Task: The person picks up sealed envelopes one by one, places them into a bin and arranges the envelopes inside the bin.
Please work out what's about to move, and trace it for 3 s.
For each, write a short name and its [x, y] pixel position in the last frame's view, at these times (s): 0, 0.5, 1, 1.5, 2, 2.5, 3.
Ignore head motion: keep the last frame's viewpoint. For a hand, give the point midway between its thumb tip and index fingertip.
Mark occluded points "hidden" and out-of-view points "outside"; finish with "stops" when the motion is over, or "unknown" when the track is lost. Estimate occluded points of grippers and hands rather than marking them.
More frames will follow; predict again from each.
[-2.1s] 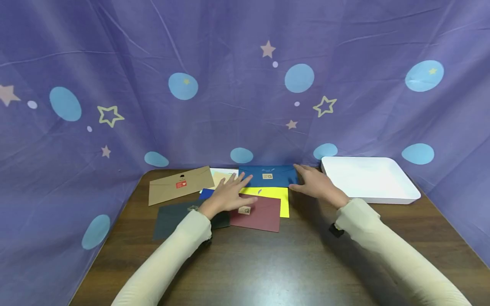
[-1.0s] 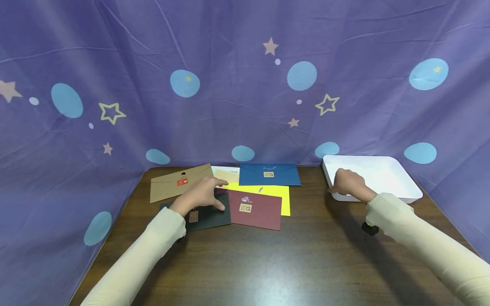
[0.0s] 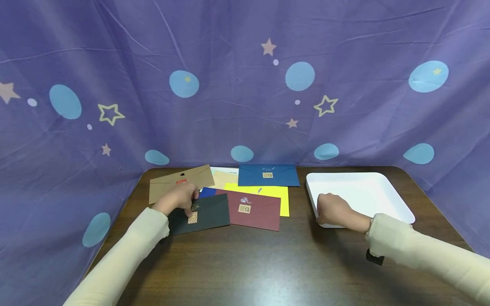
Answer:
white plastic bin: [357, 197] [343, 203] [337, 203] stops
left hand: [188, 208] [189, 207] [188, 207] [191, 199] [193, 195] stops
right hand: [320, 217] [300, 227] [291, 228] [289, 228] [297, 209] [331, 185] [360, 182]

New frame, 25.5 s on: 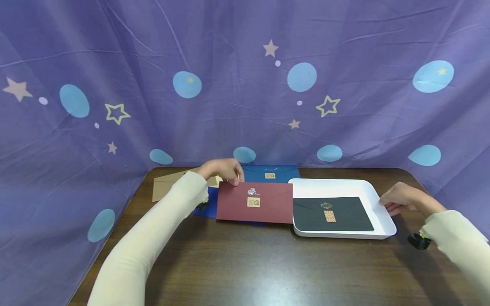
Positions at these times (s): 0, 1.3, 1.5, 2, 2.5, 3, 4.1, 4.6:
maroon envelope: [255, 202] [267, 191] [269, 190] [284, 182] [302, 176] [323, 174] [339, 194] [340, 200]
left hand: [234, 183] [241, 178] [243, 178] [254, 173] [269, 168] [287, 167] [308, 179] [311, 182]

